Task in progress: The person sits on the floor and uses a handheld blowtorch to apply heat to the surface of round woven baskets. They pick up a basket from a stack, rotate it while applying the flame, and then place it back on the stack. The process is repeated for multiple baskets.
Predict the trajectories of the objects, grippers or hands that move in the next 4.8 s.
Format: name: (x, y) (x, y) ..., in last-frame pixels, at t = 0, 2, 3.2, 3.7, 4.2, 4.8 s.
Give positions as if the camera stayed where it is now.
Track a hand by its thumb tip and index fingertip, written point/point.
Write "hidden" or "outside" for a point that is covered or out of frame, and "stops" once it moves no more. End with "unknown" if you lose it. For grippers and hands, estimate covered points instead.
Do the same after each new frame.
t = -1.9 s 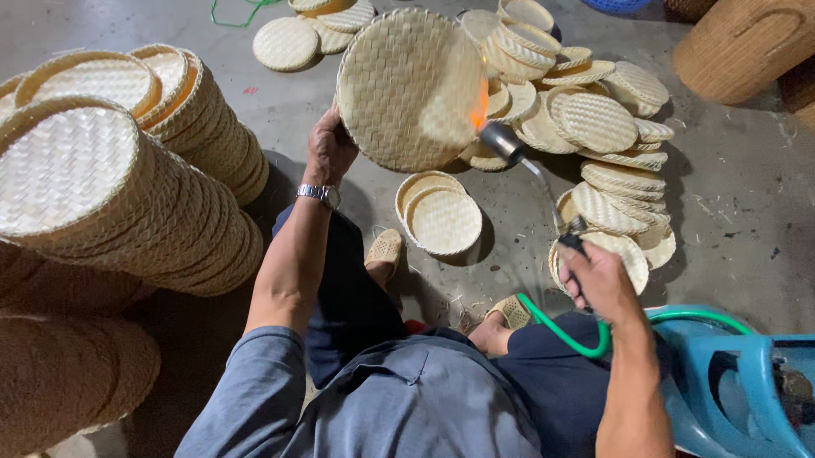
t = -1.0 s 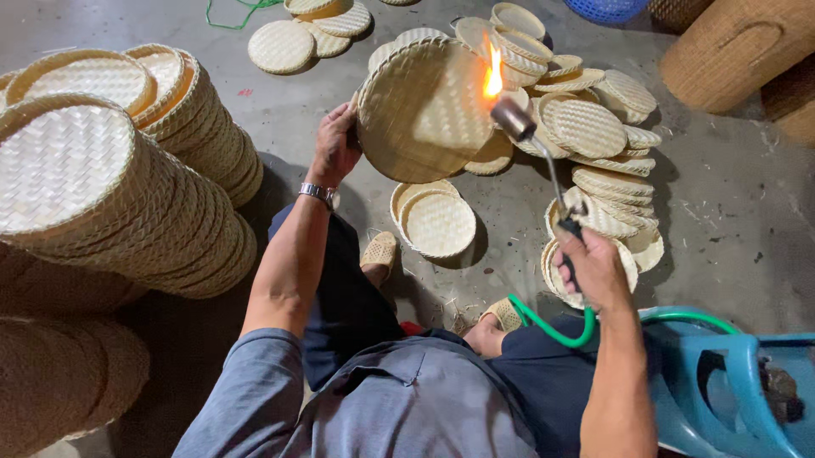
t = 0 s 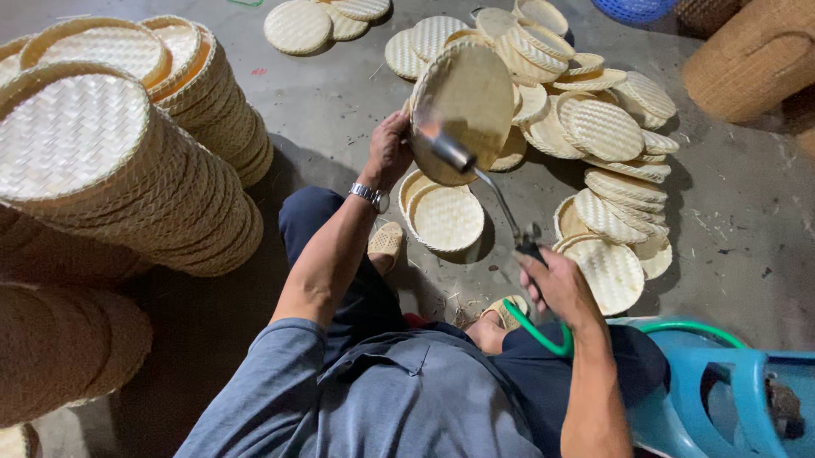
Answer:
blowtorch with green hose: (508, 214) hidden (575, 163) (559, 166) (627, 154) (526, 185)
round woven basket: (461, 112) (57, 152) hidden (81, 140) stops
round woven basket: (447, 218) (447, 218) (428, 228) (457, 216) (501, 145) (445, 38)
left hand: (406, 112)/(415, 112) (139, 161)/(94, 133) (403, 234)/(398, 235) (435, 234)/(434, 233) (447, 157)/(446, 148) (405, 95)/(402, 85)

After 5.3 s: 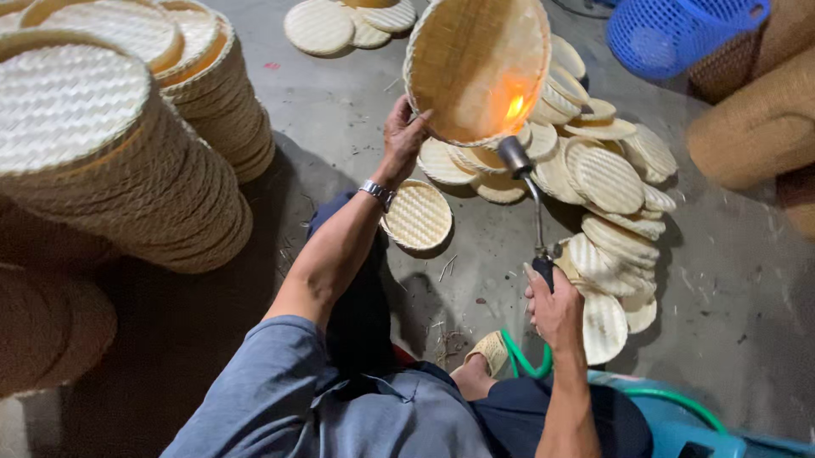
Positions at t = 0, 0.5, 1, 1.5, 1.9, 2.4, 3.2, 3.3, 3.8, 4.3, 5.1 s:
blowtorch with green hose: (539, 223) (574, 215) (590, 214) (600, 177) (585, 183) (574, 214) (618, 211) (617, 209) (614, 221) (602, 233) (530, 246)
round woven basket: (478, 66) (499, 85) (505, 98) (502, 129) (499, 134) (504, 133) (520, 138) (529, 151) (517, 254) (510, 223) (469, 109)
left hand: (429, 111)/(428, 96) (438, 119)/(441, 101) (442, 125)/(444, 110) (440, 136)/(449, 116) (440, 129)/(448, 112) (447, 134)/(451, 117) (450, 162)/(454, 151) (455, 177)/(457, 167) (482, 190)/(483, 153) (465, 180)/(462, 181) (410, 124)/(410, 121)
right hand: (532, 271)/(531, 280) (565, 267)/(559, 274) (578, 262)/(571, 271) (584, 226)/(578, 238) (576, 231)/(575, 248) (553, 262)/(549, 277) (559, 243)/(562, 251) (560, 238)/(565, 244) (568, 274)/(586, 274) (583, 282)/(573, 295) (529, 288)/(531, 298)

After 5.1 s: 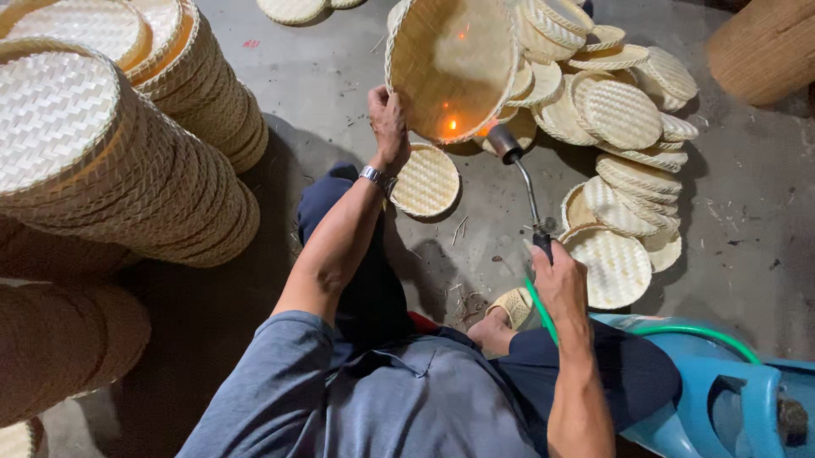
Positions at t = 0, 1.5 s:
blowtorch with green hose: (531, 204) (575, 178)
round woven basket: (452, 64) (465, 88)
left hand: (396, 90)/(395, 88) (406, 105)/(406, 101)
right hand: (533, 247)/(537, 256) (577, 222)/(570, 233)

